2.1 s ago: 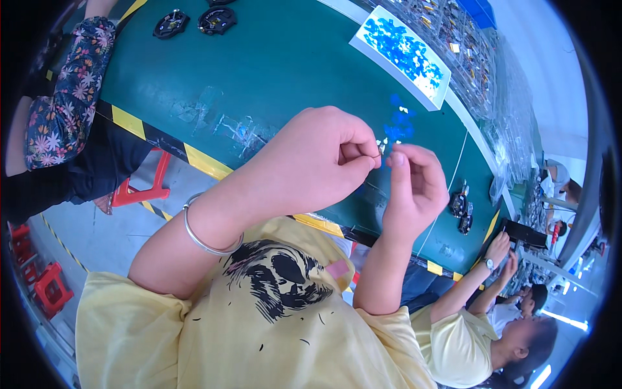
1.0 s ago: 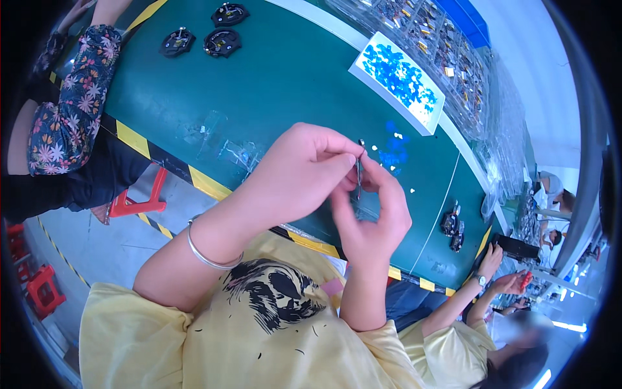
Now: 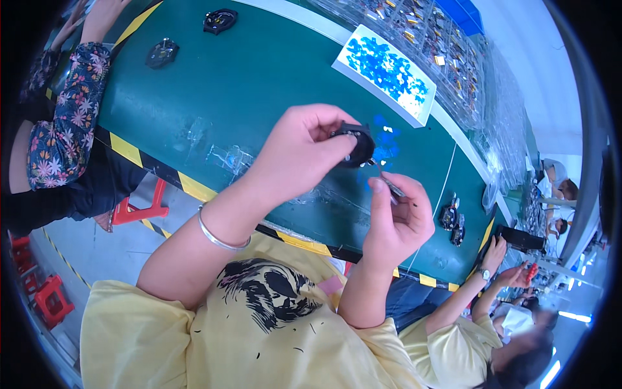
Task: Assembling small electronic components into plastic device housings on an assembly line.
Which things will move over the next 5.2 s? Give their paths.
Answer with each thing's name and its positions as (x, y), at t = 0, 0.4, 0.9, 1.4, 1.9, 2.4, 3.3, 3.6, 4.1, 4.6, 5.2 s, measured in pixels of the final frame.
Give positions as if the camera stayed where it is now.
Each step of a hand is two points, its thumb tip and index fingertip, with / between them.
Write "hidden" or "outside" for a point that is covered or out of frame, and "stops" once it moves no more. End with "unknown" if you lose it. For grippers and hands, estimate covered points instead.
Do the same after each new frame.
round black plastic housing: (354, 145) (361, 169) (360, 164) (370, 162) (381, 164) (353, 145) (336, 188) (335, 192) (327, 186) (352, 182) (353, 173)
small circuit board with battery and wires: (392, 188) (392, 188) (393, 188) (396, 181) (412, 176) (387, 151) (349, 141) (350, 146) (341, 142) (374, 154) (382, 160)
left hand: (352, 145)/(363, 131) (357, 170)/(377, 152) (363, 171)/(379, 150) (365, 169)/(380, 150) (372, 171)/(396, 148) (349, 145)/(366, 125) (361, 160)/(364, 161) (362, 165)/(363, 166) (359, 158)/(354, 167) (349, 177)/(366, 160) (348, 190)/(370, 170)
right hand: (374, 183)/(383, 174) (382, 184)/(396, 184) (372, 177)/(386, 176) (374, 166)/(381, 146) (393, 163)/(390, 148) (389, 175)/(394, 161) (364, 178)/(376, 173) (368, 178)/(372, 175) (376, 184)/(380, 177) (375, 187)/(385, 180) (363, 181)/(371, 180)

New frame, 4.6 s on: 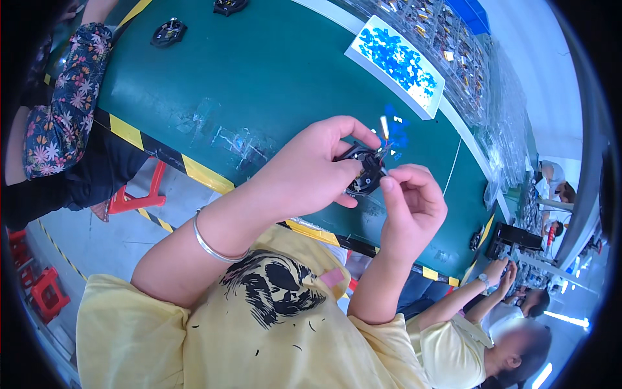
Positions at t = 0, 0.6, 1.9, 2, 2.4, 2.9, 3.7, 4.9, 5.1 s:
round black plastic housing: (363, 170) (363, 161) (394, 169) (400, 171) (438, 201) stops
round black plastic housing: (231, 4) (231, 4) (231, 4) (231, 4) outside (242, 18) (263, 49) stops
round black plastic housing: (169, 33) (169, 33) (169, 33) (169, 33) (169, 33) (184, 39) (210, 43) stops
small circuit board with battery and wires: (385, 143) (393, 149) (425, 167) (428, 163) (451, 194) stops
left hand: (360, 165)/(376, 149) (359, 178)/(381, 158) (386, 170)/(400, 149) (389, 175)/(399, 154) (284, 21)/outside (265, 31)/(247, 10) outside unknown
right hand: (386, 176)/(396, 169) (373, 170)/(382, 168) (413, 172)/(411, 155) (421, 176)/(420, 160) (451, 205)/(452, 207) (391, 165)/(412, 139) outside outside outside/(222, 377)

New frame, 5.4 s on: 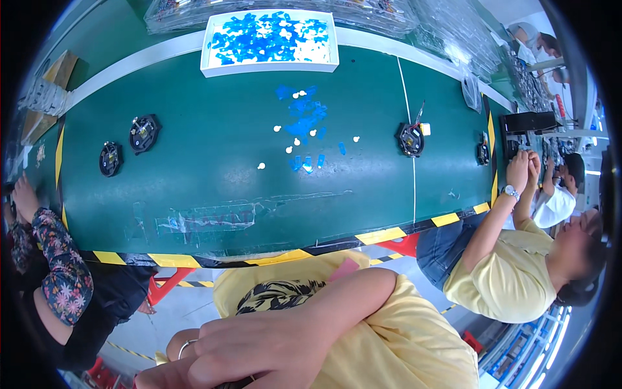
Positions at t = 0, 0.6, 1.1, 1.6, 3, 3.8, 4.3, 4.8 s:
small circuit board with battery and wires: hidden hidden hidden hidden (243, 12) (282, 162) (290, 179) (294, 194)
white box of blue film scraps: (270, 42) (270, 42) (270, 42) (270, 42) (285, 42) (228, 79) stops
right hand: outside outside outside outside (230, 272)/(208, 229) (307, 115)/(303, 106) (301, 134)/(296, 123) (311, 142)/(311, 130)

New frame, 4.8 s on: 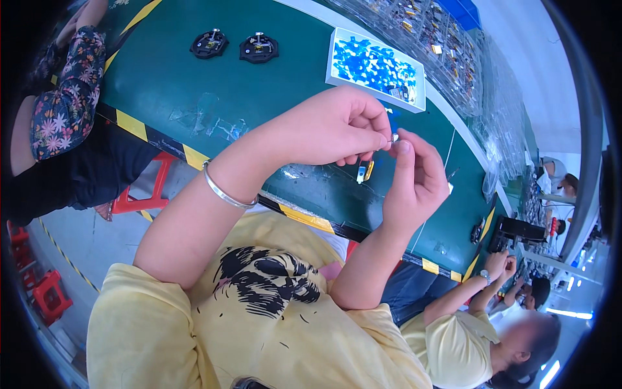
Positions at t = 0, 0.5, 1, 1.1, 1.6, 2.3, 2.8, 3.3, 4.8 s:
round black plastic housing: (259, 48) (259, 48) (260, 47) (261, 47) (375, 144) (383, 144) (382, 143) (389, 137) (349, 173)
small circuit board with battery and wires: (364, 170) (355, 161) (391, 139) (393, 140) (419, 154) (415, 170) (411, 170) (419, 146) (376, 141)
left hand: (385, 145)/(380, 148) (372, 138)/(366, 142) (294, 39)/(288, 21) (262, 43)/(269, 19) (386, 145)/(390, 132) (381, 147)/(398, 137) (397, 142)/(404, 140) (389, 139)/(410, 121) (374, 151)/(364, 159)
right hand: (396, 143)/(401, 136) (403, 140)/(404, 134) (387, 139)/(395, 134) (383, 137)/(390, 132) (396, 144)/(408, 139) (400, 154)/(410, 152) (399, 156)/(409, 155) (400, 140)/(402, 130) (397, 154)/(401, 141)

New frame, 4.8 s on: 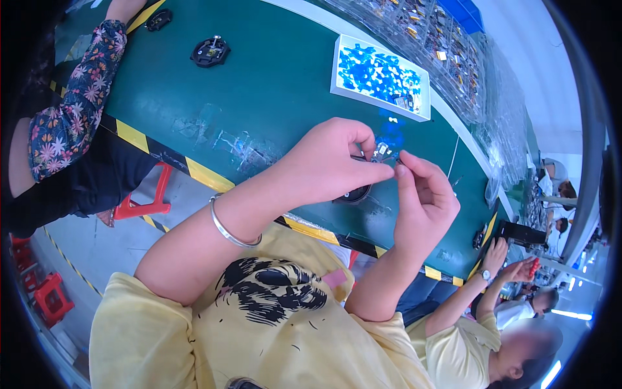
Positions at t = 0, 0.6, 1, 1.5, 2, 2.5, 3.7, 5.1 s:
round black plastic housing: (354, 185) (349, 171) (347, 166) (355, 169) (376, 164) (375, 158) (398, 169) (456, 179)
small circuit board with battery and wires: (381, 153) (363, 128) (357, 120) (373, 123) (399, 146) (398, 144) (422, 162) (463, 166)
left hand: (379, 163)/(369, 171) (375, 144)/(376, 151) (376, 134)/(370, 141) (380, 140)/(381, 147) (375, 163)/(392, 151) (371, 162)/(391, 151) (385, 169)/(411, 159) (325, 194)/(303, 211)
right hand: (402, 167)/(406, 153) (383, 161)/(383, 156) (370, 175)/(371, 176) (390, 157)/(400, 150) (387, 169)/(395, 161) (384, 163)/(393, 158) (408, 172)/(405, 153) (340, 332)/(319, 325)

